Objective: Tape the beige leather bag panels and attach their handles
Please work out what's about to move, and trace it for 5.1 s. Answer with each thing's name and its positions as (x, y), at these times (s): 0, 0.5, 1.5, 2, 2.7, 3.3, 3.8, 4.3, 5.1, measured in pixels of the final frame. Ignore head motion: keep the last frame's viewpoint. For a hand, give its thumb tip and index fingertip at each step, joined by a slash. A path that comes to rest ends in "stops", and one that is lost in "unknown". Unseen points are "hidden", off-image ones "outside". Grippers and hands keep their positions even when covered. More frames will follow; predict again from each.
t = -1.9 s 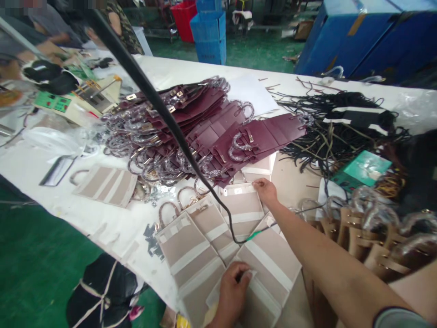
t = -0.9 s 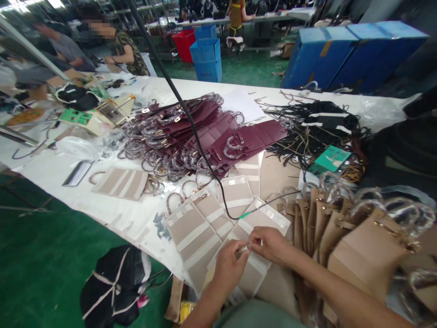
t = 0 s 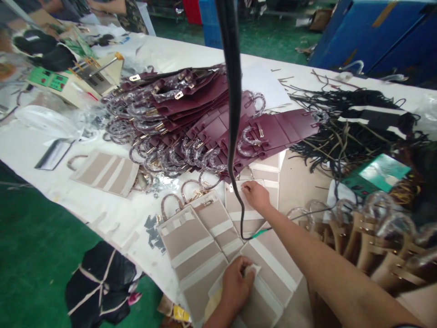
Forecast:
strip of pale tape: (253, 270) (252, 267) (251, 269) (252, 278) (261, 301) (265, 322) (254, 284) (249, 187) hidden
left hand: (252, 269)/(253, 270) (251, 269)/(253, 271) (250, 270)/(252, 271) (251, 279)/(251, 282) (267, 308)/(255, 285) outside/(267, 323) (253, 302)/(259, 304) (156, 307)/(155, 309) (154, 291)/(151, 304)
right hand: (244, 188)/(241, 188) (246, 188)/(246, 185) (231, 188)/(230, 189) (233, 183)/(235, 183) (274, 315)/(257, 281) (274, 322)/(267, 313) (260, 274)/(263, 281) (246, 189)/(247, 192) (246, 188)/(252, 188)

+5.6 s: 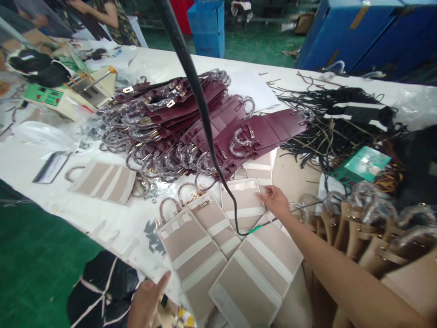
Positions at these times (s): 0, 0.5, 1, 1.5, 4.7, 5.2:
beige striped bag panel: (191, 257) (191, 257) (197, 260) (206, 268) hidden hidden
beige striped bag panel with gold clasp: (215, 224) (215, 224) (215, 224) (235, 239) hidden hidden
beige striped bag panel: (244, 204) (246, 207) (247, 211) (253, 218) hidden hidden
beige striped bag panel: (259, 272) (259, 272) (259, 272) (274, 280) hidden hidden
right hand: (261, 194)/(266, 190) (259, 197)/(260, 202) (260, 204)/(261, 208) (267, 212)/(262, 213) unknown

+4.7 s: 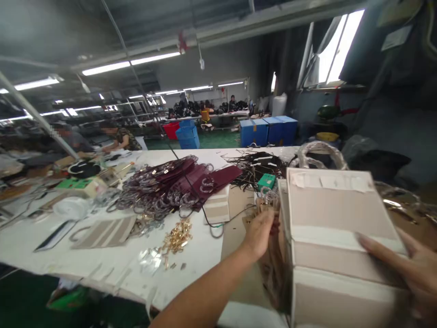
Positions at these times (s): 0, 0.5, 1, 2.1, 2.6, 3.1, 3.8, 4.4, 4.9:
beige striped bag panel with handles: (217, 204) (217, 204) (219, 204) (226, 266) (226, 260) stops
strip of pale tape: hidden hidden hidden (148, 314) (149, 309) (184, 284) (217, 253) (219, 245) (218, 242)
left hand: (270, 215)/(278, 219) (206, 220)/(204, 222) (209, 211)/(207, 212) (158, 307)/(155, 306) (154, 300)/(152, 306) (184, 283)/(185, 291) (215, 255)/(218, 256) (217, 248)/(219, 248) (215, 243)/(216, 247)

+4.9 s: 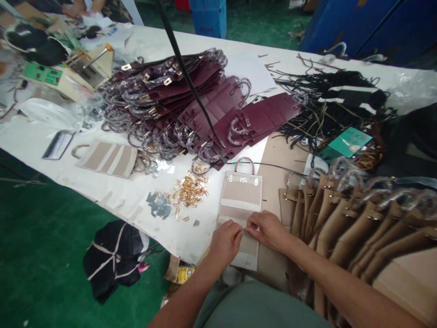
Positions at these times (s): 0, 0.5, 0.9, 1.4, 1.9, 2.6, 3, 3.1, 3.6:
strip of pale tape: (244, 230) (239, 234) (237, 234) (240, 237) (250, 251) (245, 245) stops
left hand: (241, 232)/(241, 238) (238, 232)/(238, 236) (236, 239)/(239, 234) (240, 241)/(239, 230) (251, 257)/(252, 251) (245, 243)/(244, 247) stops
right hand: (248, 229)/(250, 232) (244, 180)/(246, 183) (248, 176)/(248, 172) (248, 187)/(246, 185) (256, 251)/(256, 254) (261, 180)/(260, 184) (257, 178)/(261, 174) (257, 176)/(261, 175) (254, 184)/(261, 171)

